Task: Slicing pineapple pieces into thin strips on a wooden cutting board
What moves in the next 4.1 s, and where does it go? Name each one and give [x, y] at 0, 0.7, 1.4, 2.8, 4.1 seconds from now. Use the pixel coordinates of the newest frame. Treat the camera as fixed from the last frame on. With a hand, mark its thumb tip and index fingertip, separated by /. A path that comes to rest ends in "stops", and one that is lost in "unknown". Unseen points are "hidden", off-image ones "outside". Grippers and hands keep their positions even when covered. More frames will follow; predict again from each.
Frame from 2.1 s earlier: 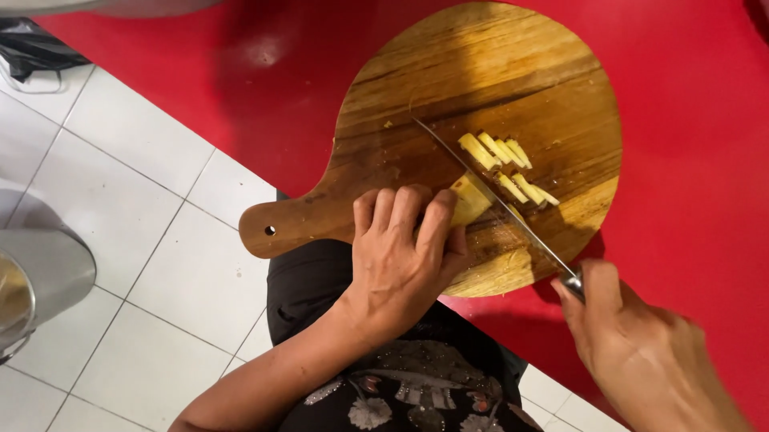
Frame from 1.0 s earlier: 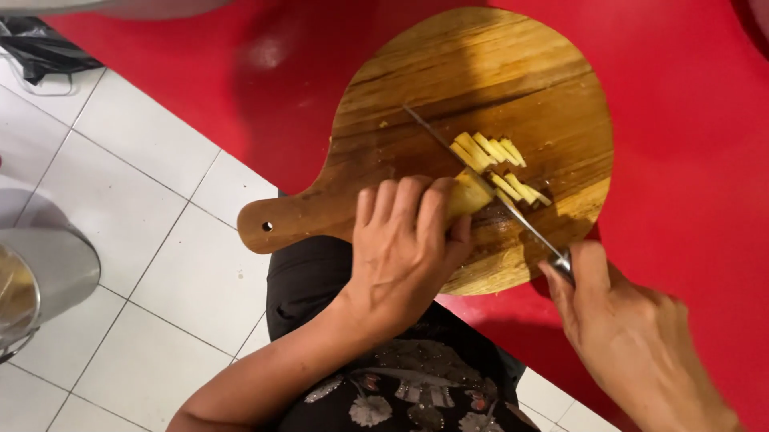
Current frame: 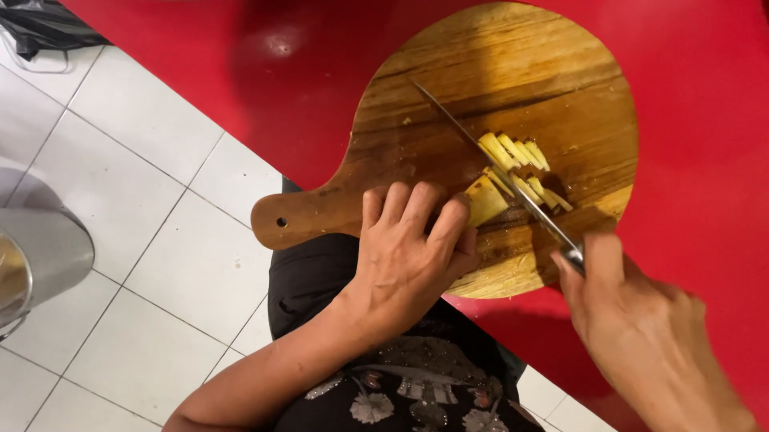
kitchen knife: [514, 187] [515, 217] [512, 219] [496, 213] [481, 199]
pineapple wedge: [482, 203] [481, 199] [477, 208] [476, 207] [462, 207]
left hand: [461, 218]/[453, 214] [459, 210]/[459, 203] [456, 217]/[453, 210] [468, 213]/[462, 191] [449, 224]/[440, 208]
right hand: [559, 268]/[600, 271] [561, 313]/[593, 311] [562, 311]/[595, 301] [546, 302]/[578, 294] [536, 279]/[558, 289]

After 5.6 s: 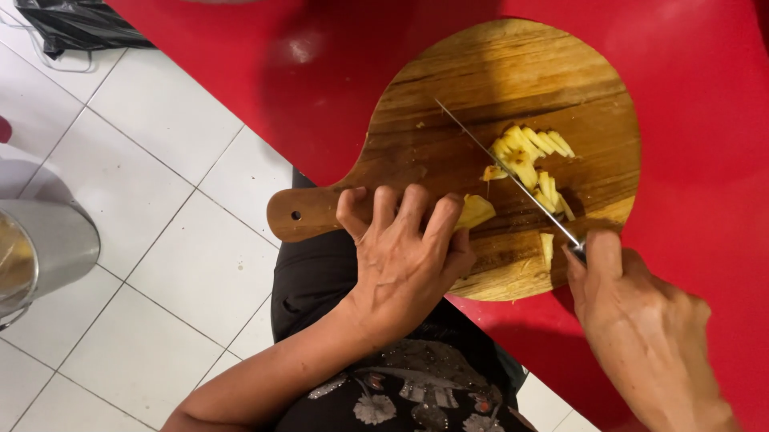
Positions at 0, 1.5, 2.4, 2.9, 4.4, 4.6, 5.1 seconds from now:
kitchen knife: [524, 190] [555, 199] [486, 216] [497, 215] [481, 239] [463, 222] [541, 214]
pineapple wedge: [472, 212] [482, 216] [466, 212] [462, 218] [453, 224] [453, 221] hidden
left hand: [455, 223]/[449, 211] [503, 175]/[479, 164] [448, 216]/[436, 228] [440, 219]/[434, 236] [452, 218]/[439, 229] [450, 217]/[439, 232] [448, 211]/[450, 224]
right hand: [567, 268]/[604, 262] [579, 296]/[612, 293] [532, 295]/[557, 292] [553, 290]/[585, 287] [535, 328]/[562, 316] [513, 304]/[541, 291] [569, 298]/[598, 298]

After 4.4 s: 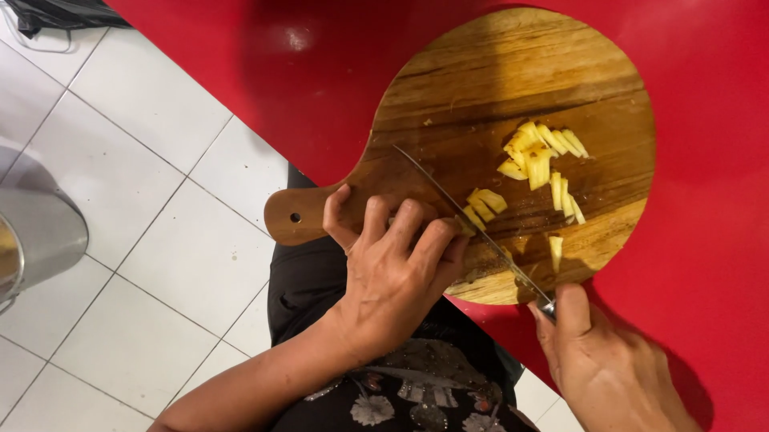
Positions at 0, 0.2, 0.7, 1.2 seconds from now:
kitchen knife: [485, 238] [468, 220] [548, 213] [539, 282]
left hand: [462, 221]/[448, 233] [459, 220]/[447, 236] [458, 214]/[460, 227] [336, 253]/[327, 191]
right hand: [538, 328]/[567, 317] [518, 305]/[547, 292] [575, 300]/[605, 299] [609, 327]/[627, 321]

